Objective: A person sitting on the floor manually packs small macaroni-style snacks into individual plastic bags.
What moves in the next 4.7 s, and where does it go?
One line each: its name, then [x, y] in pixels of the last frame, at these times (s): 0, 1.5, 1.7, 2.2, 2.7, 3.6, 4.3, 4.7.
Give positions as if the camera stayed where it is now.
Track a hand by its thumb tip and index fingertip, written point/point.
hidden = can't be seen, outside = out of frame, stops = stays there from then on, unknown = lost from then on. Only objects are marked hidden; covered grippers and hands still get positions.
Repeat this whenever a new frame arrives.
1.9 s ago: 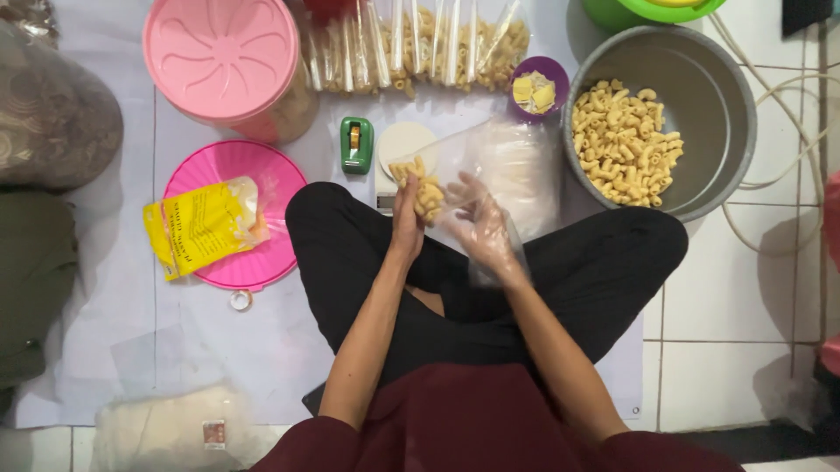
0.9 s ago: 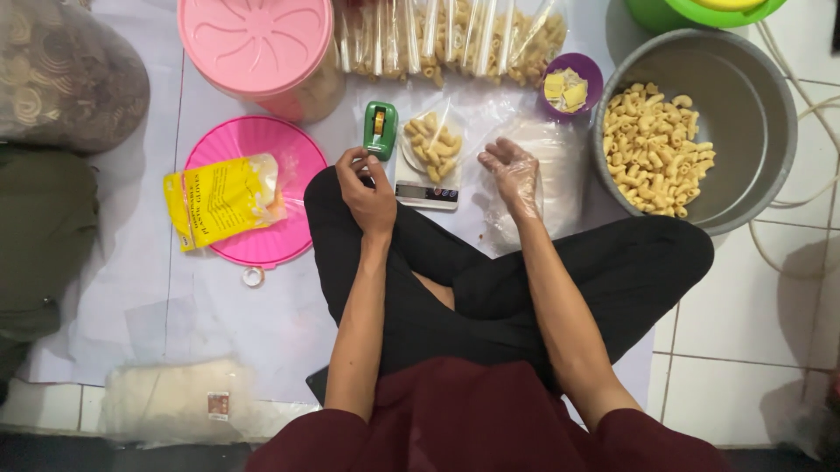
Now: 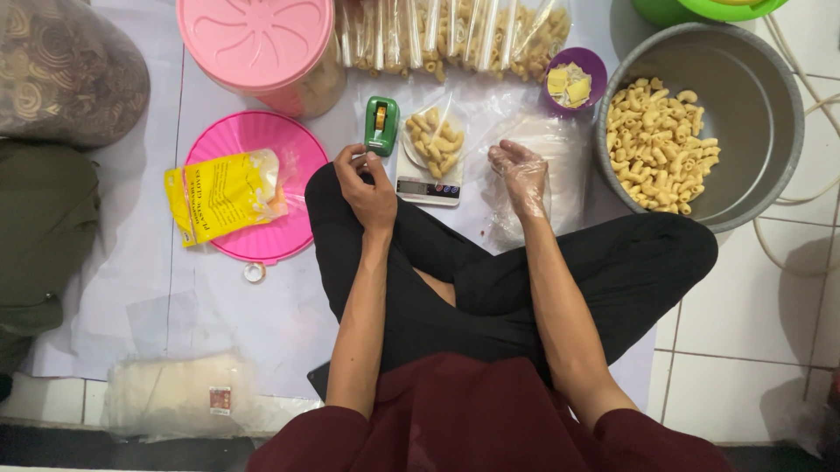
clear plastic bag of macaroni snacks: [434, 138] [449, 134] [448, 163] [448, 172] [443, 170] [431, 154] [431, 141] [431, 141]
left hand: [369, 153]/[360, 145] [439, 176]/[445, 158] [444, 177]/[444, 158] [458, 187]/[449, 165] [450, 178]/[440, 158] [436, 161]/[417, 140] [366, 147]/[369, 140] [359, 141]/[356, 135]
right hand: [489, 152]/[503, 143] [468, 140]/[470, 132] [507, 155]/[483, 155] [480, 195]/[484, 184] [501, 174]/[503, 153] [461, 170]/[472, 153] [483, 138]/[512, 125] [527, 128]/[542, 124]

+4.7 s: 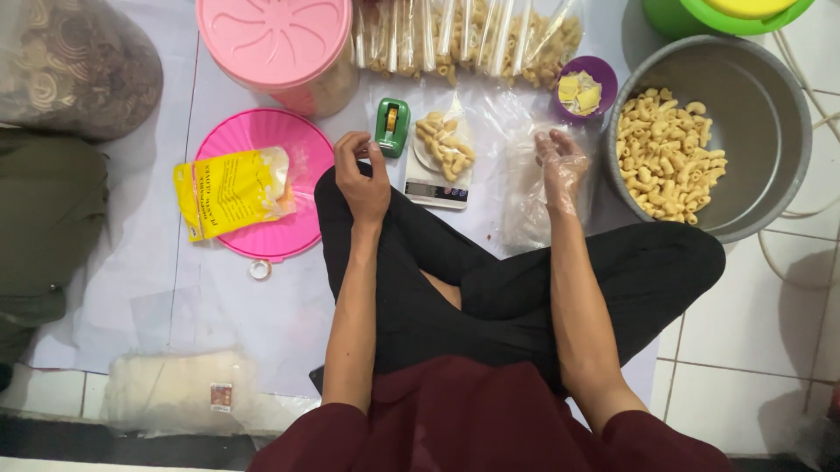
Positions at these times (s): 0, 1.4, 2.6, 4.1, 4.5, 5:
clear plastic bag of macaroni snacks: [446, 142] [468, 161] [473, 199] [448, 161] [445, 142] [445, 142]
left hand: [372, 141]/[370, 135] [439, 157]/[484, 160] [450, 161]/[475, 169] [415, 147]/[432, 142] [402, 135]/[394, 133] [406, 145]/[386, 133]
right hand: [537, 134]/[552, 131] [487, 184]/[492, 173] [669, 98]/[675, 98] [478, 189]/[497, 135] [479, 138]/[484, 120] [525, 130]/[552, 126]

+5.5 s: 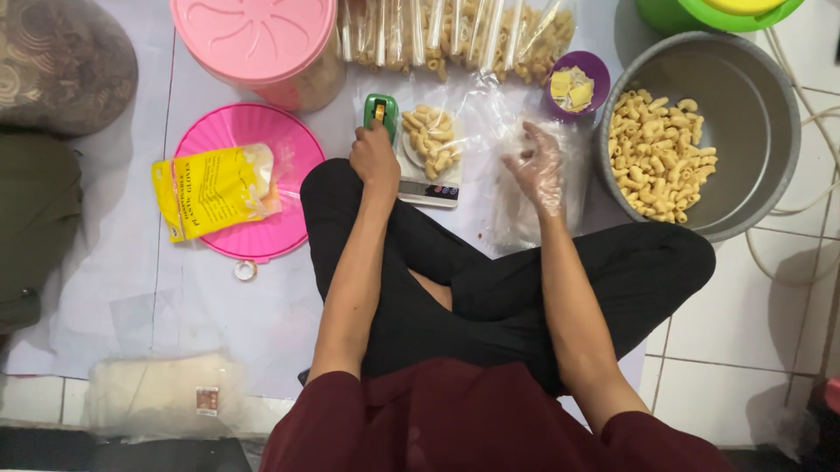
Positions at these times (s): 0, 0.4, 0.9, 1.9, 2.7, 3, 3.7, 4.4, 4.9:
clear plastic bag of macaroni snacks: [432, 138] [432, 138] [432, 138] [463, 137] [489, 207] [487, 217] [482, 222] [478, 216] [491, 214]
left hand: [371, 134]/[374, 133] [372, 136]/[374, 133] [365, 133]/[370, 134] [461, 165]/[414, 104] [489, 189]/[497, 186] [475, 189]/[490, 180] [459, 196]/[470, 198] [467, 199]/[480, 188] [477, 204]/[488, 199]
right hand: [503, 157]/[526, 123] [497, 171]/[517, 137] [500, 173]/[518, 137] [494, 167]/[495, 154] [524, 204]/[526, 192] [533, 195]/[526, 179] [536, 212]/[527, 199] [521, 203]/[520, 185] [528, 203]/[525, 191]

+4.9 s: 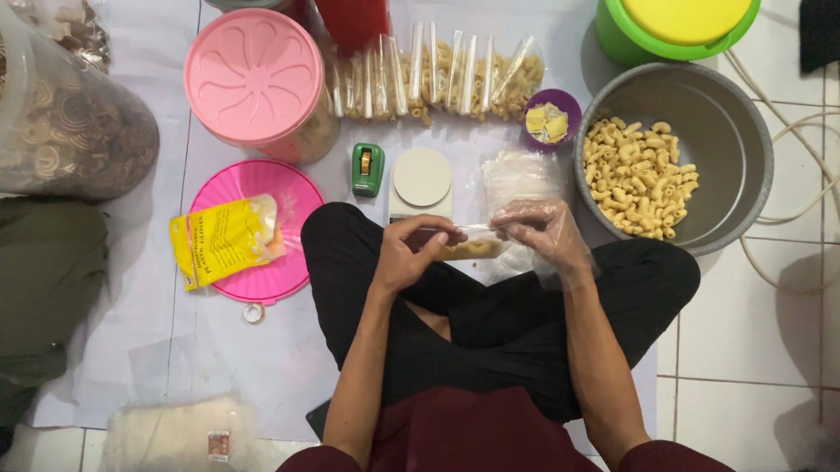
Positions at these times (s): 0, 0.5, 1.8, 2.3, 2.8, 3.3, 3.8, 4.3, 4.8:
clear plastic bag of macaroni snacks: [470, 244] [469, 238] [457, 258] [454, 261] [452, 271] [452, 265] [456, 243] [454, 246] [461, 245]
left hand: [450, 235]/[460, 230] [457, 233]/[459, 219] [465, 241]/[460, 228] [463, 244]/[459, 233] [460, 238]/[452, 239] [457, 240]/[451, 233] [455, 265]/[448, 230] [457, 258]/[452, 244] [449, 240]/[448, 236]
right hand: [501, 230]/[497, 221] [493, 227]/[493, 212] [461, 235]/[476, 245] [462, 243]/[464, 232] [460, 243]/[465, 238] [464, 240]/[465, 241] [472, 207]/[469, 198] [490, 198]/[496, 178] [474, 233]/[473, 220]

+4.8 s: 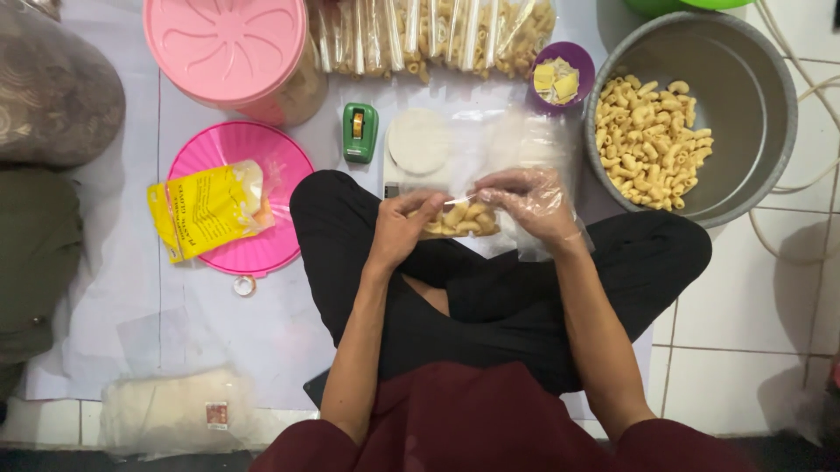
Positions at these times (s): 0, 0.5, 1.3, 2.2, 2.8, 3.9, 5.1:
clear plastic bag of macaroni snacks: [461, 210] [441, 214] [429, 224] [424, 225] [424, 236] [399, 236] [446, 190]
small yellow sachet: hidden hidden hidden [480, 205] [435, 239] hidden hidden
left hand: [449, 204]/[447, 200] [436, 203]/[439, 196] [423, 221]/[428, 213] [441, 233]/[423, 214] [436, 236]/[433, 218] [350, 188]/[372, 169] [337, 381]/[306, 399]
right hand: [476, 197]/[475, 182] [500, 182]/[498, 145] [548, 74]/[542, 74] [491, 206]/[493, 196] [448, 241]/[445, 218] [431, 229]/[415, 216] [467, 187]/[462, 171]

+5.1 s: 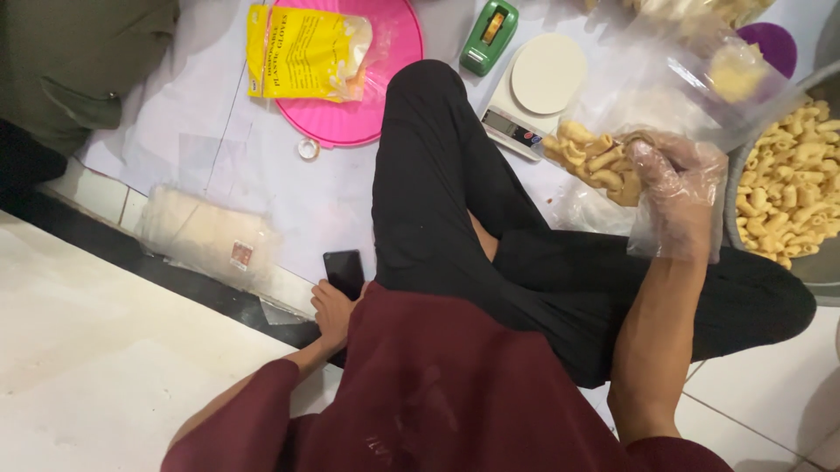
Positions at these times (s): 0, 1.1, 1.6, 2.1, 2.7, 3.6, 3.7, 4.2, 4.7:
clear plastic bag of macaroni snacks: [604, 147] [617, 146] [614, 144] [617, 141] [626, 145] [612, 149] [621, 140] stops
black smartphone: [344, 273] [336, 273] [335, 272] [333, 273] [379, 274] [379, 274] [379, 274] [379, 274] hidden
left hand: [368, 281]/[332, 283] [337, 307]/[317, 289] [336, 306]/[316, 288] [350, 285]/[313, 276] [421, 191]/[392, 170] [547, 149]/[562, 112] [518, 80]/[519, 59] [494, 43]/[475, 47] [492, 47]/[465, 43]
right hand: [633, 155]/[635, 134] [651, 143]/[658, 128] [649, 145]/[657, 126] [652, 144]/[655, 127] [659, 138]/[647, 143] [653, 148]/[660, 139] [663, 143]/[670, 135] stops

